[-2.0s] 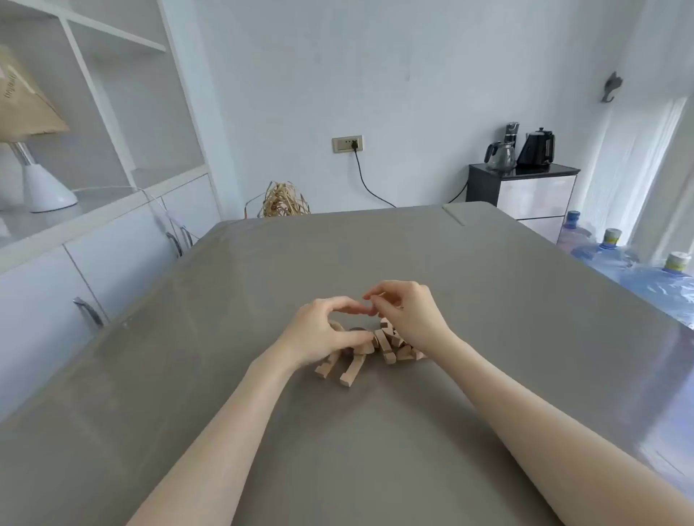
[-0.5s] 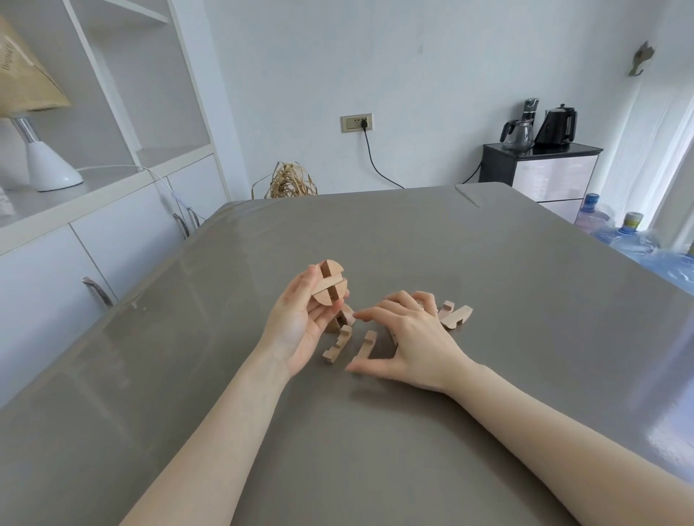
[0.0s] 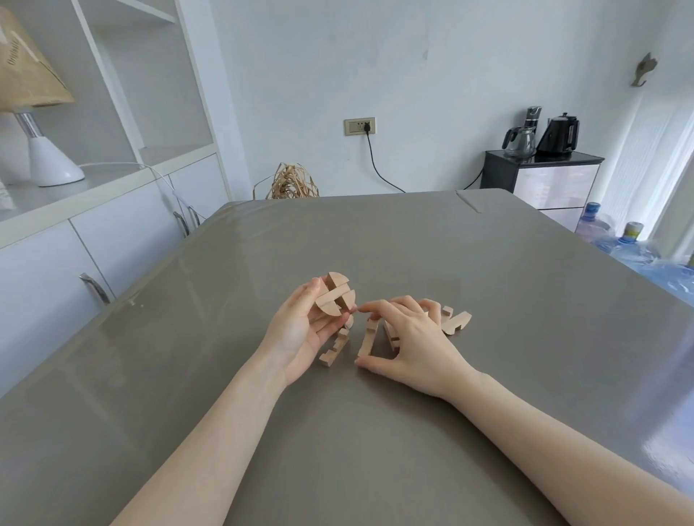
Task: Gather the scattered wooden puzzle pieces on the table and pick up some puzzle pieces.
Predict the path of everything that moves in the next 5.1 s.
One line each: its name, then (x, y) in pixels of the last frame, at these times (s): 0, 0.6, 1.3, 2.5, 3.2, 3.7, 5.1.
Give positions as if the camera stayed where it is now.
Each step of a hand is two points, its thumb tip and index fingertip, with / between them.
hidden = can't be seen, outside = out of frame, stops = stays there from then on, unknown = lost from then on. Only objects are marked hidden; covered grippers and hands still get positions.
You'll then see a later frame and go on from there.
interlocked wooden puzzle assembly: (335, 295) (345, 305) (360, 309) (374, 315) (378, 317) (383, 321) (381, 308)
curved notched wooden piece: (457, 322) (457, 322) hidden (412, 286) (389, 299) (396, 314) (483, 338)
left hand: (317, 280)/(339, 280) (332, 292)/(347, 287) (350, 296)/(366, 289) (373, 309)/(381, 294) (367, 304)/(379, 287) (369, 305)/(384, 293) (369, 301)/(381, 293)
right hand: (353, 354)/(354, 305) (359, 348)/(358, 294) (430, 332)/(418, 314) (425, 293)/(419, 292) (407, 302)/(397, 292) (410, 310)/(410, 305) (365, 325)/(382, 281)

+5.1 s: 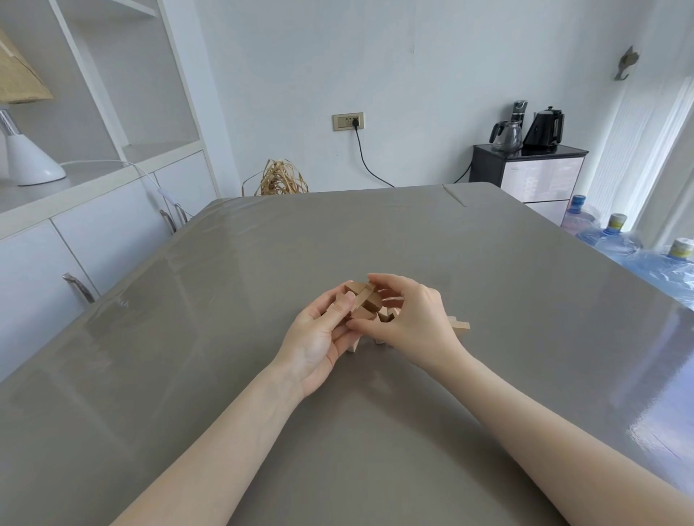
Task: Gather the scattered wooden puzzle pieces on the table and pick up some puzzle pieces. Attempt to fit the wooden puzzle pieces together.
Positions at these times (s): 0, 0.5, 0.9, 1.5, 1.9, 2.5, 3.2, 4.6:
interlocked wooden puzzle assembly: (363, 300) (365, 301) (369, 305) (360, 321) (361, 320) (345, 307) (357, 318) (353, 310)
curved notched wooden piece: (459, 325) (459, 325) (459, 325) (459, 325) (459, 325) (459, 325) (407, 305) (356, 316)
left hand: (351, 294)/(364, 285) (355, 294)/(364, 282) (362, 304)/(364, 288) (365, 323)/(360, 318) (364, 322)/(360, 317) (350, 309)/(344, 301) (362, 317)/(361, 304) (343, 299)/(360, 306)
right hand: (348, 318)/(365, 274) (350, 320)/(363, 274) (365, 327)/(362, 274) (354, 347)/(337, 281) (351, 344)/(346, 291) (433, 333)/(420, 310) (413, 313)/(399, 303) (366, 322)/(363, 311)

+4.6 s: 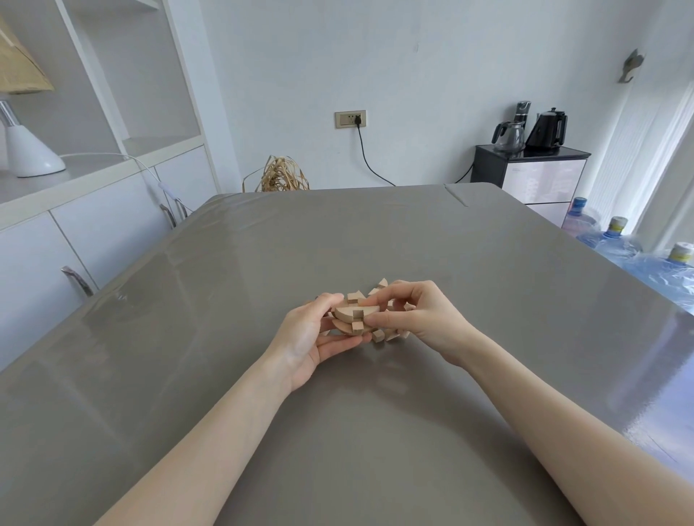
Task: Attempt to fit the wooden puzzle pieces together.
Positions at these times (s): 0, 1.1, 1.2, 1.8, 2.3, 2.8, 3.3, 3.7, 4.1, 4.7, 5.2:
curved notched wooden piece: (356, 313) (348, 323) (348, 325) (349, 322) (347, 324) (348, 324) (349, 324) (351, 324) (344, 321) stops
notched wooden puzzle bar: (394, 320) (394, 320) (394, 320) (394, 320) (394, 320) (394, 320) (389, 308) (390, 307) (393, 309) (388, 305) (385, 309)
small notched wooden piece: (403, 329) (403, 329) (403, 329) (403, 329) (403, 329) (405, 327) (400, 302) stops
left hand: (343, 297)/(360, 304) (345, 309)/(352, 303) (345, 309)/(352, 304) (342, 303)/(349, 300) (342, 304)/(348, 298) (342, 305)/(350, 297) (343, 307)/(350, 297) (345, 309)/(351, 299) (340, 304)/(345, 293) stops
right hand: (365, 321)/(362, 309) (354, 338)/(349, 316) (353, 339)/(349, 319) (354, 335)/(349, 316) (409, 299)/(394, 283) (405, 330)/(400, 324) (403, 301)/(393, 306) (400, 301)/(399, 302) (403, 303)/(402, 300) (403, 317)/(398, 306) (405, 327)/(399, 309)

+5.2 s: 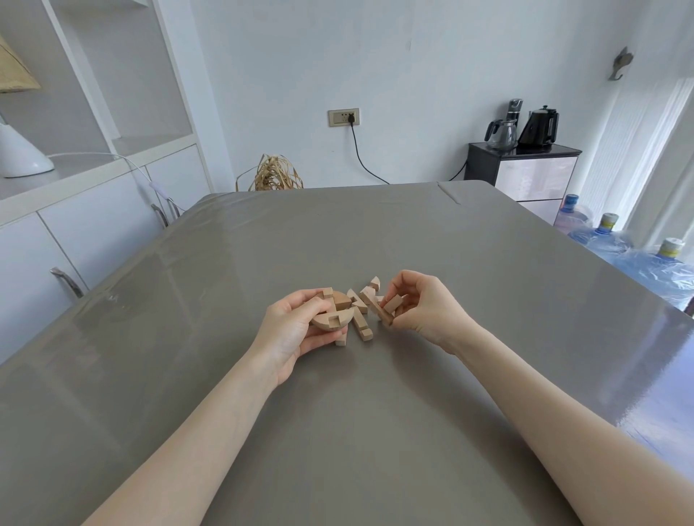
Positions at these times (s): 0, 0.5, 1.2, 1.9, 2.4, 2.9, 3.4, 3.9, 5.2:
interlocked wooden puzzle assembly: (333, 303) (332, 303) (308, 290) (312, 293) (319, 296) (325, 299) (332, 301) (342, 312) (347, 316)
curved notched wooden piece: (333, 320) (331, 319) (310, 303) (315, 306) (321, 311) (328, 315) (335, 318) (341, 327) (349, 330)
small notched wooden piece: (395, 304) hidden hidden hidden hidden (399, 321) (399, 321) hidden hidden
curved notched wooden piece: (356, 298) (356, 298) (356, 298) (370, 299) (372, 303) (371, 294) (362, 283) (349, 293) (346, 299)
left hand: (331, 303)/(336, 294) (330, 303)/(334, 293) (301, 288)/(311, 280) (303, 294)/(314, 286) (312, 296)/(324, 287) (320, 299)/(330, 290) (330, 297)/(338, 290) (340, 302)/(346, 296) (346, 312)/(351, 291)
right hand: (396, 325)/(390, 307) (396, 292)/(396, 288) (390, 302)/(380, 299) (383, 302)/(369, 306) (390, 303)/(378, 304) (387, 289)/(374, 293) (368, 285)/(365, 278) (362, 290)/(356, 283) (357, 308)/(356, 301)

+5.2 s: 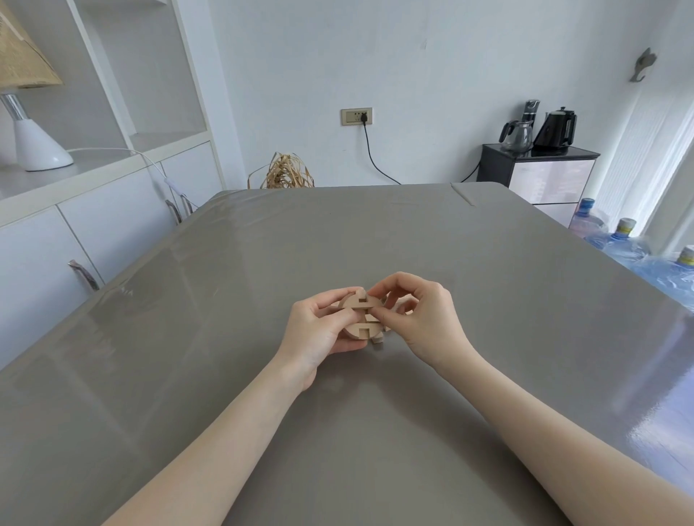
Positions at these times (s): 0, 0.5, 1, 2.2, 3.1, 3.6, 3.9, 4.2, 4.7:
left hand: (361, 313)/(366, 292) (363, 318)/(373, 287) (363, 310)/(358, 287) (369, 324)/(371, 310) (364, 318)/(366, 299) (363, 317)/(365, 300) stops
right hand: (372, 309)/(371, 302) (374, 311)/(365, 297) (372, 306)/(373, 289) (370, 313)/(367, 306) (370, 314)/(372, 305) (370, 312)/(373, 304) (369, 313)/(371, 306) (372, 306)/(375, 296) (371, 311)/(373, 301)

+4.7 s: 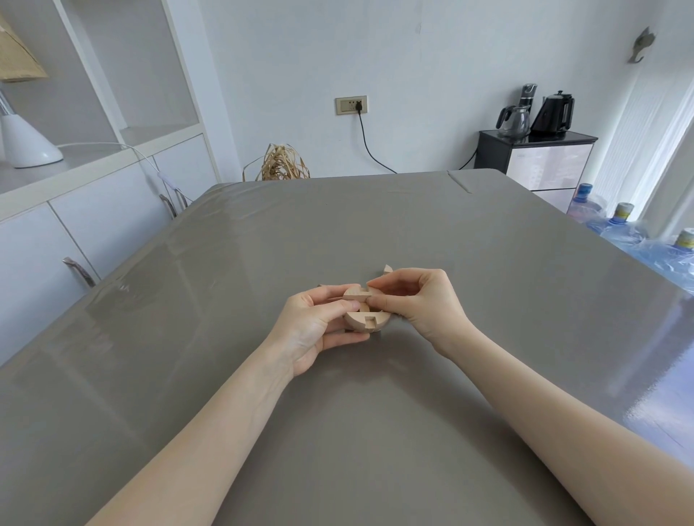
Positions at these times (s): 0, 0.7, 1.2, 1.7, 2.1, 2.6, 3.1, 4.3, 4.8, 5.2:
interlocked wooden puzzle assembly: (365, 308) (364, 307) (357, 303) (348, 298) (347, 296) (326, 278) (323, 279) (341, 288) (344, 291) (346, 293)
curved notched wooden piece: (368, 321) (367, 320) (359, 314) (351, 310) (350, 308) (328, 289) (326, 290) (344, 299) (347, 303) (348, 305)
curved notched wooden piece: (361, 293) (359, 291) (352, 289) (349, 285) (348, 281) (322, 268) (319, 267) (338, 276) (341, 279) (343, 281)
left hand: (359, 307)/(363, 294) (356, 305)/(362, 290) (352, 303)/(358, 288) (348, 300)/(353, 288) (343, 297)/(351, 285) (321, 283)/(322, 270) (317, 283)/(318, 270) (329, 292)/(336, 278) (333, 294)/(341, 280) (335, 296)/(342, 281)
right hand: (368, 300)/(370, 290) (368, 292)/(369, 285) (366, 287)/(362, 286) (362, 300)/(353, 303) (362, 298)/(352, 297) (368, 308)/(357, 289) (343, 325)/(346, 279) (423, 279)/(406, 269) (425, 285)/(415, 277) (415, 261)/(415, 256)

